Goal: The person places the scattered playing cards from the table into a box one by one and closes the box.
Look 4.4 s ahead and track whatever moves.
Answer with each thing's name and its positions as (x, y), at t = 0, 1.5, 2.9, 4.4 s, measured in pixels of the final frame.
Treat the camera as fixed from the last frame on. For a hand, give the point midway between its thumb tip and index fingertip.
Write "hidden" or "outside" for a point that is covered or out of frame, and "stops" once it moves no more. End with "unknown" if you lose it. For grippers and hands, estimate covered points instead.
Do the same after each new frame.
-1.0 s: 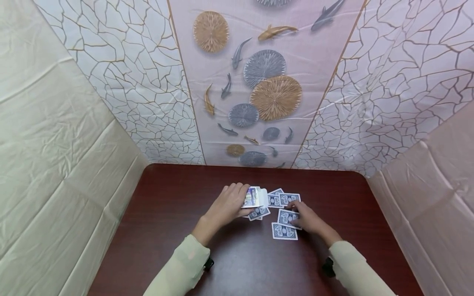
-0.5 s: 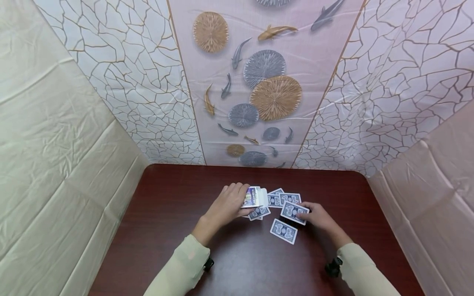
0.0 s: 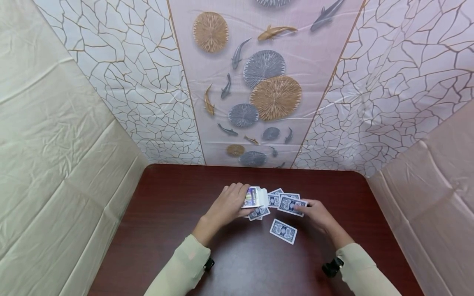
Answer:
blue-backed playing card: (293, 206) (276, 192) (271, 196) (265, 196)
right hand: (297, 205) (284, 187) (278, 193) (274, 193)

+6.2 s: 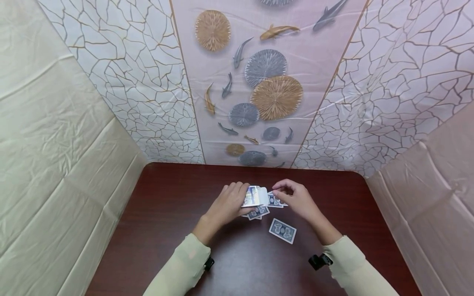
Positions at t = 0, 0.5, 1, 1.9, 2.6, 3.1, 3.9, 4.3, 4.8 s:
blue-backed playing card: (283, 231) (283, 231) (283, 231) (282, 231) (282, 224) (287, 213) (287, 194) (279, 193) (276, 193)
right hand: (278, 190) (281, 206) (285, 221) (286, 229) (287, 220) (293, 209) (294, 190) (287, 189) (283, 188)

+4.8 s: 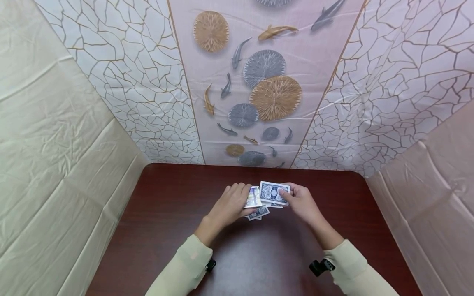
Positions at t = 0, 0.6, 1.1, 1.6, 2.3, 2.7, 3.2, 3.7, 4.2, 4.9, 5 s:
playing card box: (251, 197) (251, 198) (251, 197) (250, 196) (251, 197) (252, 197) (252, 197) (250, 197) (248, 197) (241, 195) (241, 195)
blue-backed playing card: (275, 193) (272, 197) (269, 196) (267, 195) (264, 196) (263, 196) hidden hidden hidden hidden hidden
right hand: (282, 188) (280, 192) (274, 191) (277, 189) (271, 193) (269, 194) (266, 195) (266, 196) (269, 189) (283, 184) (284, 185)

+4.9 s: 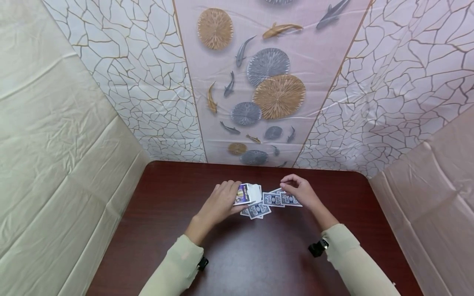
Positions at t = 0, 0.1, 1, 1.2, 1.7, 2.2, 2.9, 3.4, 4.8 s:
playing card box: (243, 194) (243, 194) (243, 194) (243, 195) (246, 195) (246, 196) (246, 196) (247, 196) (252, 196)
blue-backed playing card: (291, 199) (291, 199) (288, 198) (289, 198) (290, 199) (290, 198) (297, 197) (297, 198) (280, 192)
left hand: (248, 194) (248, 194) (248, 195) (249, 196) (252, 196) (251, 196) (252, 195) (252, 196) (257, 199)
right hand: (285, 183) (286, 184) (291, 196) (291, 196) (293, 197) (295, 197) (300, 194) (300, 195) (286, 187)

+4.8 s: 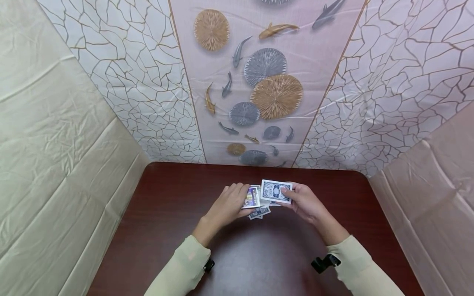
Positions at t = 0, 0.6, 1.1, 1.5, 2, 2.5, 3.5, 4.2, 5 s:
playing card box: (251, 197) (251, 196) (251, 197) (252, 197) (251, 197) (251, 198) (252, 197) (247, 194) (241, 194)
blue-backed playing card: (276, 192) (273, 193) (272, 196) (269, 197) (269, 196) (267, 196) (262, 197) hidden hidden
left hand: (256, 199) (257, 198) (258, 198) (259, 198) (259, 199) (258, 199) (259, 199) (252, 195) (246, 194)
right hand: (285, 187) (281, 188) (278, 191) (274, 193) (277, 192) (274, 191) (267, 192) (269, 182) (275, 193)

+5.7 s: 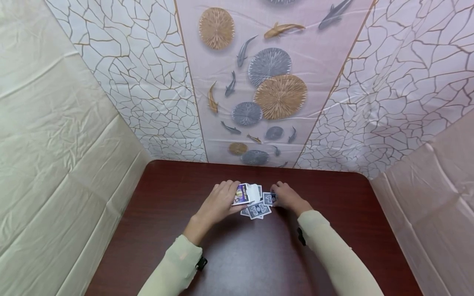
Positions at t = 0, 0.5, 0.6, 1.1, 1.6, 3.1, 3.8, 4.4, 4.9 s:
blue-backed playing card: (271, 199) (271, 199) (271, 199) (277, 201) (279, 197) (280, 190) (271, 189) (270, 193) (271, 193)
right hand: (277, 198) (277, 198) (277, 198) (282, 196) (286, 195) (287, 187) (279, 185) stops

